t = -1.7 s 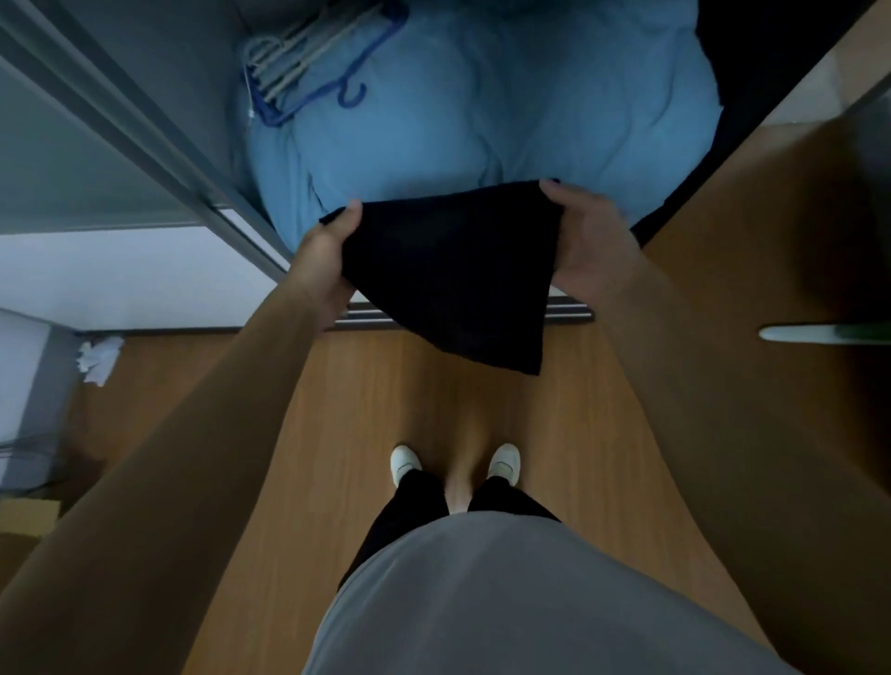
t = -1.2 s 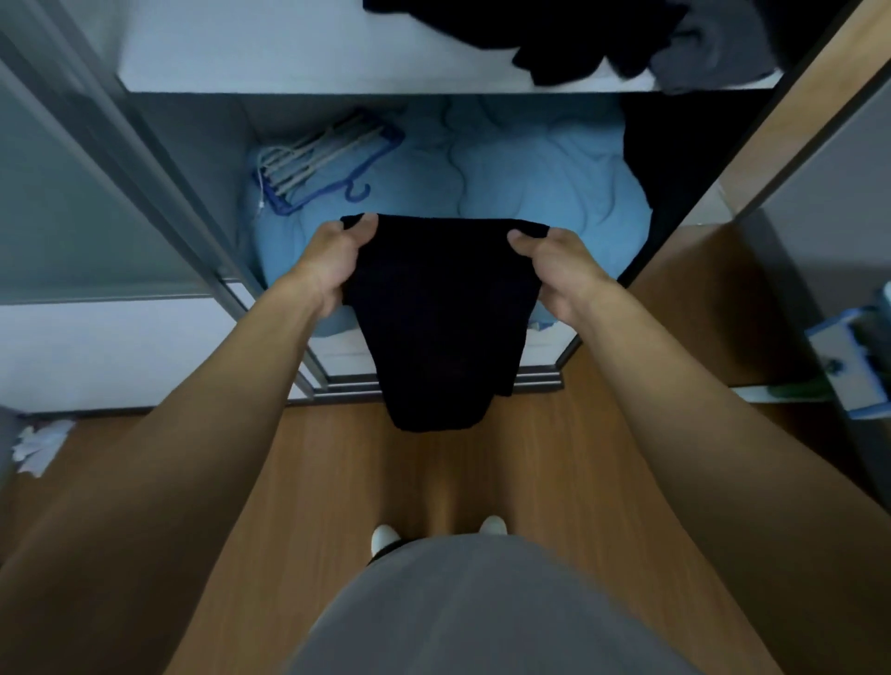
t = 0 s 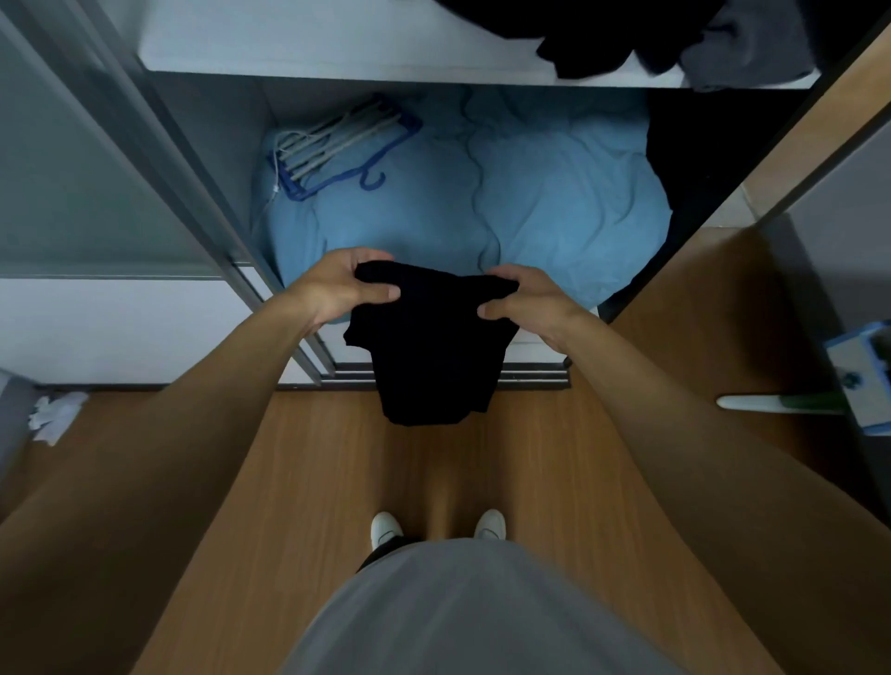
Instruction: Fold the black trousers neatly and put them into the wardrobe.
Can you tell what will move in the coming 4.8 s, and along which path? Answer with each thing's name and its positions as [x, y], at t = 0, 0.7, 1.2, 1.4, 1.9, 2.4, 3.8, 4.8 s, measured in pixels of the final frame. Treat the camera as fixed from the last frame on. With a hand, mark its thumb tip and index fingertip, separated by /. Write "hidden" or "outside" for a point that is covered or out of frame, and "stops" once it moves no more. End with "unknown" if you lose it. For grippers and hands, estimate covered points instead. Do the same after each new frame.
plain black trousers: [434, 338] [428, 345] [423, 323] [446, 311] [418, 285] [433, 270] [467, 327] [450, 363]
left hand: [394, 295]/[394, 263] [370, 296]/[372, 289] [377, 315]/[370, 271] [400, 268]/[391, 262] [352, 197]/[351, 210] [368, 302]/[354, 279] [429, 283]/[431, 264] [399, 270]/[349, 247]
right hand: [477, 315]/[478, 278] [487, 311]/[481, 297] [474, 271]/[458, 273] [505, 232]/[501, 209] [455, 254]/[443, 252] [486, 213]/[451, 234] [508, 281]/[502, 277] [495, 312]/[488, 300]

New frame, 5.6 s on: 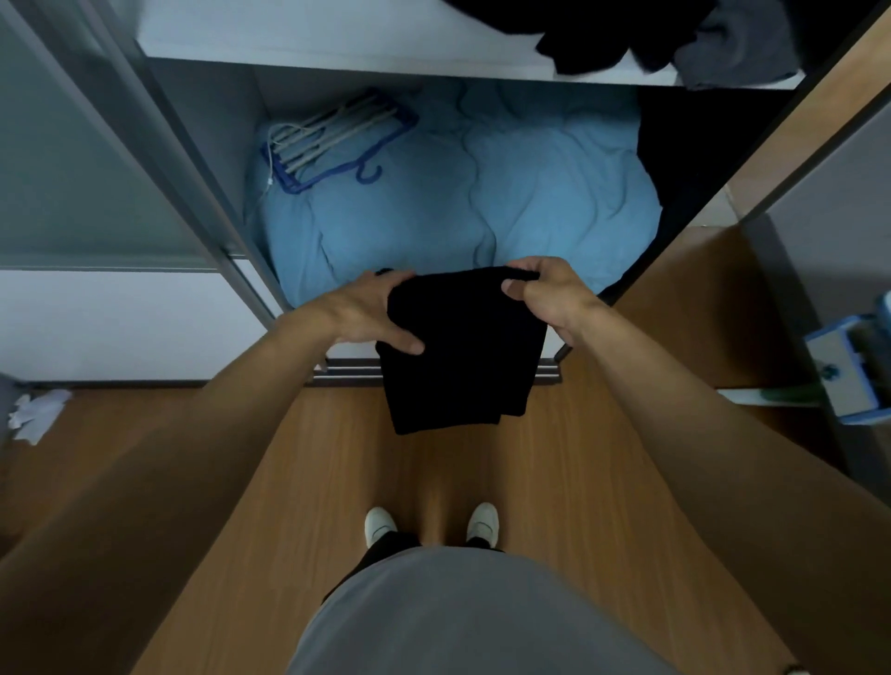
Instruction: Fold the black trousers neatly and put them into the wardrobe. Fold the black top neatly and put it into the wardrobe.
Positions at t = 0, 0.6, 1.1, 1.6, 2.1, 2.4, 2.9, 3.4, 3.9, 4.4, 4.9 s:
plain black trousers: [462, 348] [415, 325] [363, 262] [301, 198] outside outside outside outside outside stops
black trousers with striped trim: [557, 14] [557, 14] [557, 14] [557, 14] [557, 14] [557, 14] [557, 14] [557, 14] outside outside outside
left hand: [422, 349]/[414, 282] [376, 280]/[361, 255] [272, 126]/[289, 133] [227, 119]/[219, 92] outside outside outside outside outside outside outside
right hand: [502, 286]/[503, 270] [463, 280]/[465, 265] [419, 215]/[416, 202] [354, 189]/[371, 200] outside outside outside outside outside outside outside

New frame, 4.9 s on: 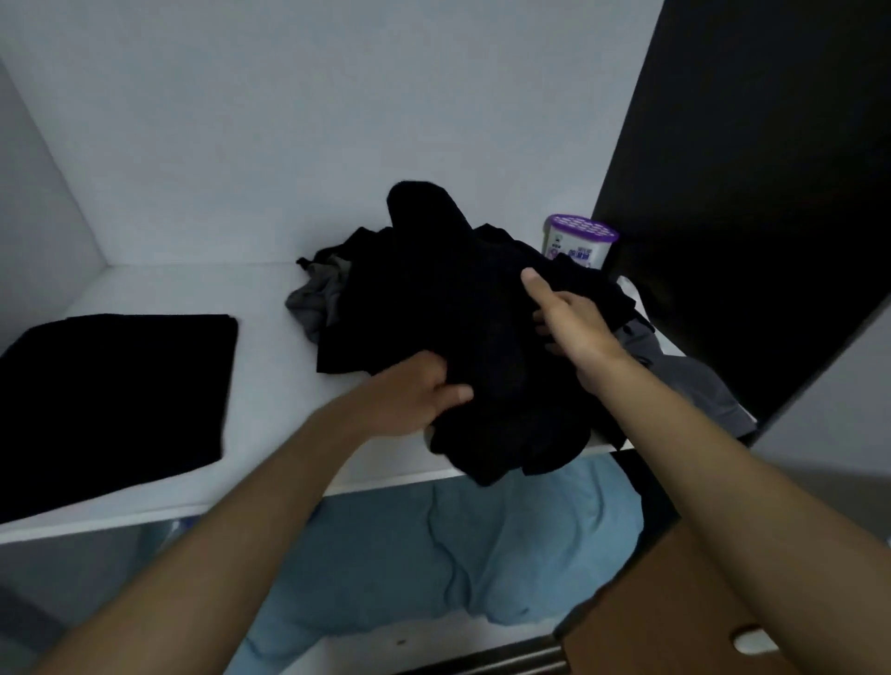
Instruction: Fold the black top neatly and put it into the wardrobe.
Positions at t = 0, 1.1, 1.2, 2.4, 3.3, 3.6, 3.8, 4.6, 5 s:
black trousers with striped trim: [480, 348] [436, 605] outside outside outside outside outside outside outside
left hand: [469, 386]/[451, 403] outside outside outside outside outside outside outside outside
right hand: [521, 270]/[517, 312] [549, 653]/[549, 664] [535, 662]/[518, 630] outside outside outside outside outside outside

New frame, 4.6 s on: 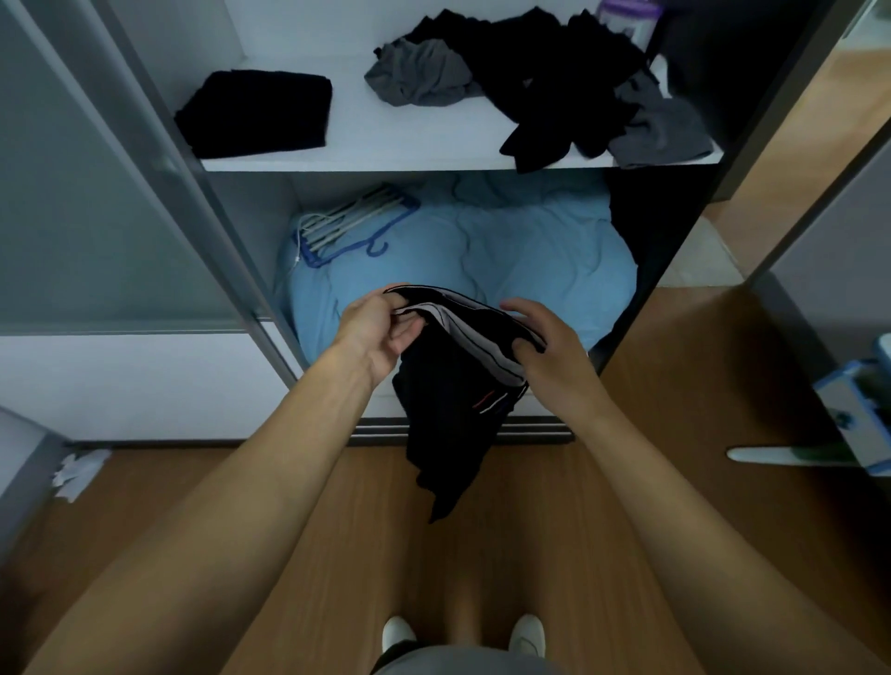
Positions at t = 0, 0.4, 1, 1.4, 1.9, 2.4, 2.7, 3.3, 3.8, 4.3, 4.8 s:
black trousers with striped trim: [457, 383] [439, 379] [454, 411] [496, 397] [476, 439] [474, 478] [484, 464] [480, 488] [464, 466] [473, 486] [472, 484]
left hand: [400, 308]/[408, 291] [406, 299]/[406, 285] [395, 389]/[380, 343] [448, 330]/[454, 330] [425, 373]/[434, 373] [424, 433]/[434, 446] [425, 396]/[447, 410] [388, 422]/[433, 433] [395, 408]/[432, 415] [402, 429]/[424, 431] [415, 432]/[410, 434]
right hand: [521, 341]/[500, 305] [471, 362]/[505, 330] [480, 351]/[487, 332] [540, 347]/[535, 339] [562, 354]/[535, 358] [527, 419]/[509, 428] [545, 411]/[531, 404] [557, 412]/[519, 419] [530, 442]/[517, 439] [542, 425]/[528, 442] [546, 444]/[544, 448]

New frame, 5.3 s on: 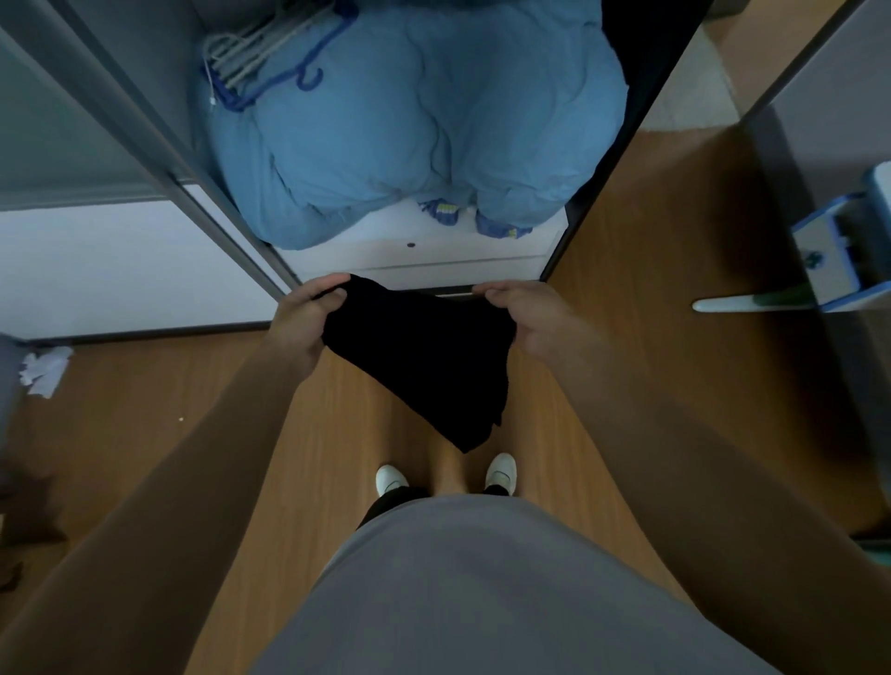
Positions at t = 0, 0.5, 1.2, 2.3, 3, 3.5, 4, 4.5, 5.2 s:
black trousers with striped trim: [434, 351] [425, 340] [427, 309] [489, 303] [436, 356] [427, 343] [376, 267] [326, 230] [242, 101]
left hand: [345, 295]/[351, 278] [378, 318]/[358, 265] [349, 265]/[345, 255] [432, 294]/[431, 277] [376, 333]/[385, 319] [373, 331]/[379, 307] [305, 283]/[308, 262] [231, 251]/[309, 280] [156, 99]/[182, 111]
right hand: [489, 297]/[471, 294] [457, 312]/[467, 287] [489, 261]/[486, 258] [535, 176]/[500, 201] [463, 278]/[453, 283] [463, 345]/[464, 329] [439, 286]/[423, 252] [349, 236]/[356, 226] [317, 21]/[286, 51]

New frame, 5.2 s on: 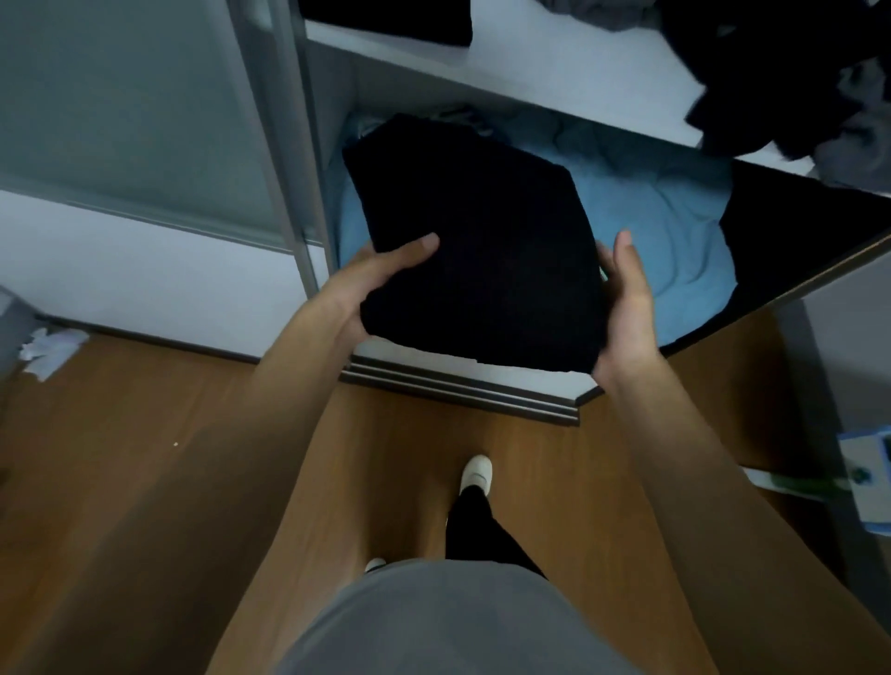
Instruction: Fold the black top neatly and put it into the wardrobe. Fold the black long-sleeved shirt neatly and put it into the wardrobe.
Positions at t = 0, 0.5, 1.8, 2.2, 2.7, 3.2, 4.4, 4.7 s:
black trousers with striped trim: [480, 250] outside outside stops
black long-sleeved shirt: [773, 70] [773, 70] [773, 70] outside outside outside outside outside
left hand: [435, 248]/[422, 243] outside outside [628, 4]/outside [610, 5]/outside outside outside outside
right hand: [617, 235]/[563, 240] outside outside [701, 30]/outside outside outside [857, 21]/[835, 41] outside

